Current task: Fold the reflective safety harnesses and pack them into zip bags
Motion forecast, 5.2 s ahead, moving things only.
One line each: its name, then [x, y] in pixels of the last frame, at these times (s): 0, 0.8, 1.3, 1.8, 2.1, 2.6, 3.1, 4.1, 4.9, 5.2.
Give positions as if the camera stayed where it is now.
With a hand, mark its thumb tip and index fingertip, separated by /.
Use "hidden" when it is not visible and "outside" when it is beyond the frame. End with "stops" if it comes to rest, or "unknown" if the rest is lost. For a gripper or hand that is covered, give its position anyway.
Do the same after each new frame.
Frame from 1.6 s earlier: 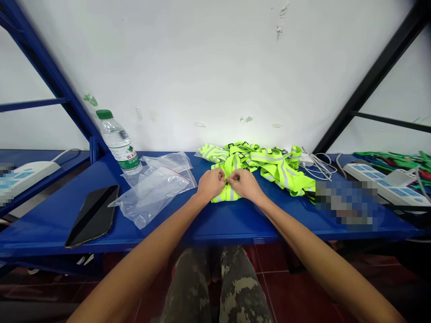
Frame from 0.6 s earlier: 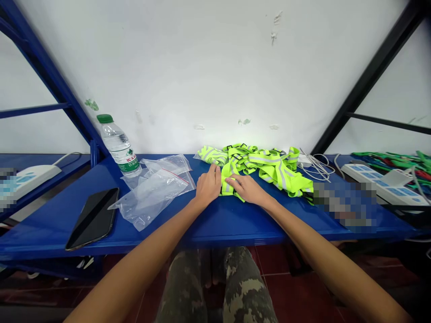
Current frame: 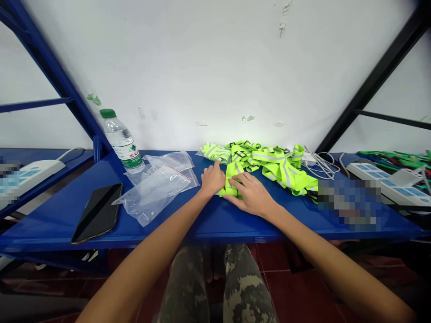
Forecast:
folded neon reflective harness: [231, 180] [232, 184] [233, 186] [224, 176] [228, 175] [237, 174] [239, 179] [238, 181] [236, 172] [235, 169]
clear zip bag: [168, 166] [168, 166] [168, 166] [166, 168] [169, 170] [185, 168] [194, 167] [206, 163] [218, 156] [225, 157]
clear zip bag: [155, 194] [155, 194] [155, 194] [155, 194] [154, 183] [164, 178] [170, 178] [169, 193] stops
left hand: [220, 171]/[221, 163] [222, 166]/[223, 173] [220, 169]/[221, 166] [202, 158]/[193, 152] [204, 169]/[198, 160] [213, 166]/[214, 166] [221, 166]/[223, 167] [227, 166]/[228, 167] [234, 171]/[235, 172] [248, 183]/[242, 175]
right hand: [226, 196]/[227, 183] [231, 176]/[236, 184] [226, 187]/[229, 171] [220, 178]/[227, 168] [224, 176]/[232, 168] [232, 172]/[239, 168] [231, 177]/[237, 171] [231, 178]/[231, 166] [238, 167]/[241, 160] [239, 167]/[243, 160]

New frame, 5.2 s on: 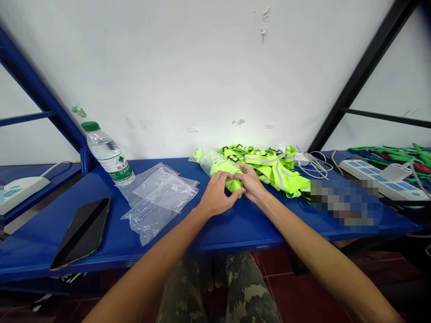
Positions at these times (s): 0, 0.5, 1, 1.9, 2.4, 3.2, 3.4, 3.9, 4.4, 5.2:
folded neon reflective harness: [228, 176] [221, 174] [221, 172] [218, 170] [215, 164] [218, 164] [219, 163] [216, 165] [214, 165] [212, 168]
left hand: [241, 189]/[235, 181] [229, 185]/[226, 173] [229, 184]/[223, 169] [229, 184]/[225, 170] [212, 180]/[218, 172] [219, 183]/[225, 178] [216, 184]/[223, 179] [229, 184]/[223, 178] [231, 181]/[225, 178] [226, 184]/[224, 178]
right hand: [231, 174]/[235, 165] [227, 173]/[236, 173] [230, 182]/[236, 174] [231, 175]/[235, 173] [233, 175]/[231, 175] [237, 178]/[237, 174] [238, 177]/[237, 174] [238, 173]/[236, 169] [241, 163]/[243, 163] [233, 169]/[234, 169]

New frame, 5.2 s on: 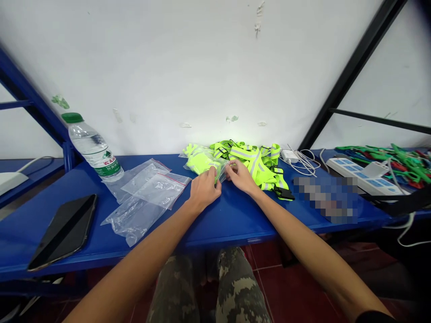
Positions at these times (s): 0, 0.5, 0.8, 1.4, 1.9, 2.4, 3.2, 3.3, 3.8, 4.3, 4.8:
folded neon reflective harness: [203, 164] [203, 163] [203, 163] [205, 164] [206, 163] [207, 165] [207, 164] [208, 163] [210, 165] [213, 166] [214, 167]
clear zip bag: [206, 166] [206, 164] [207, 164] [209, 165] [209, 164] [209, 164] [210, 165] [211, 164] [212, 166] [215, 167] [216, 167]
left hand: [217, 181]/[215, 175] [216, 182]/[218, 177] [216, 183]/[219, 177] [221, 184]/[221, 179] [223, 184]/[222, 181] [225, 186]/[223, 183] [226, 183]/[224, 185] [225, 182]/[223, 185] [221, 179]/[220, 178] [227, 170]/[219, 155] [228, 173]/[219, 156]
right hand: [225, 166]/[226, 166] [223, 164]/[227, 167] [222, 171]/[226, 167] [227, 165]/[231, 161] [229, 163]/[233, 159] [230, 160]/[235, 157] [224, 167]/[228, 166] [225, 168]/[228, 167] [226, 171]/[230, 169] [226, 171]/[229, 174] [228, 169]/[228, 169]

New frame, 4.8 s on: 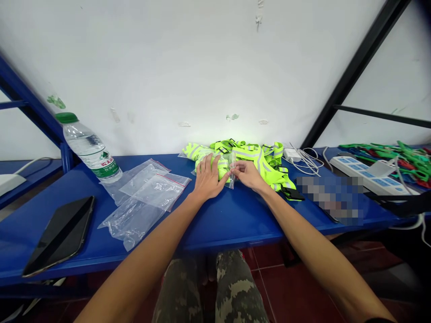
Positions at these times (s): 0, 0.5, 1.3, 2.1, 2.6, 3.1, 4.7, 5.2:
folded neon reflective harness: [214, 167] [214, 167] [212, 167] [212, 167] [211, 168] [211, 167] [219, 167] [220, 176]
left hand: [229, 173]/[220, 156] [228, 173]/[219, 156] [226, 173]/[217, 157] [225, 172]/[214, 156] [225, 172]/[214, 156] [223, 171]/[214, 157] [200, 156]/[203, 161] [209, 159]/[207, 165]
right hand: [230, 170]/[229, 169] [229, 176]/[229, 173] [230, 180]/[227, 170] [229, 180]/[227, 170] [228, 176]/[231, 178] [227, 170]/[231, 173] [240, 163]/[239, 161] [219, 169]/[224, 174]

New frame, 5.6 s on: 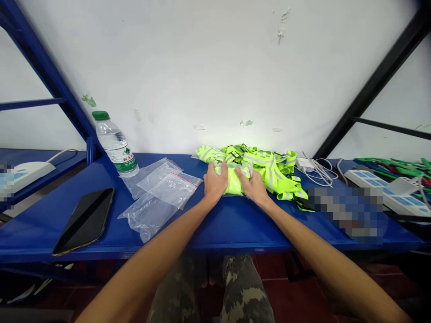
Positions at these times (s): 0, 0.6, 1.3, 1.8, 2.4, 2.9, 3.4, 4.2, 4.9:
folded neon reflective harness: [232, 179] [232, 181] [218, 166] [205, 153] [213, 150] stops
clear zip bag: [234, 177] [233, 179] [220, 164] [207, 152] [215, 150] stops
clear zip bag: [160, 204] [160, 204] [160, 204] [160, 204] [158, 205] [180, 180] [183, 189] stops
tangled neon reflective harnesses: [273, 172] [273, 172] [273, 172] [273, 172] [273, 172] [271, 172] [262, 169] [261, 172] [256, 179]
left hand: [224, 162]/[219, 166] [222, 165]/[222, 167] [209, 153]/[205, 154] [205, 163]/[196, 145] [216, 181]/[209, 168] [223, 182]/[225, 173] [243, 177]/[224, 150] [182, 148]/[186, 149] [215, 154]/[190, 140]
right hand: [235, 170]/[238, 177] [227, 180]/[229, 175] [226, 185]/[219, 166] [214, 154]/[210, 148] [233, 171]/[229, 159] [242, 170]/[240, 163] [240, 153]/[240, 148] [260, 172]/[262, 160] [248, 185]/[242, 172]

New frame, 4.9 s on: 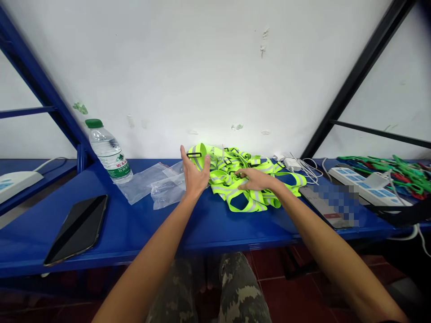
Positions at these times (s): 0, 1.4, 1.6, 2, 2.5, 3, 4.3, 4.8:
tangled neon reflective harnesses: [246, 179] [257, 160] [239, 167] [232, 174] [233, 175] [233, 175] [243, 177] [241, 165]
left hand: [208, 158]/[183, 145] [210, 131]/[215, 138] [215, 137]/[215, 139] [201, 144]/[199, 144] [174, 137]/[170, 142] [211, 116]/[212, 127] [222, 146]/[220, 145] [203, 132]/[200, 124]

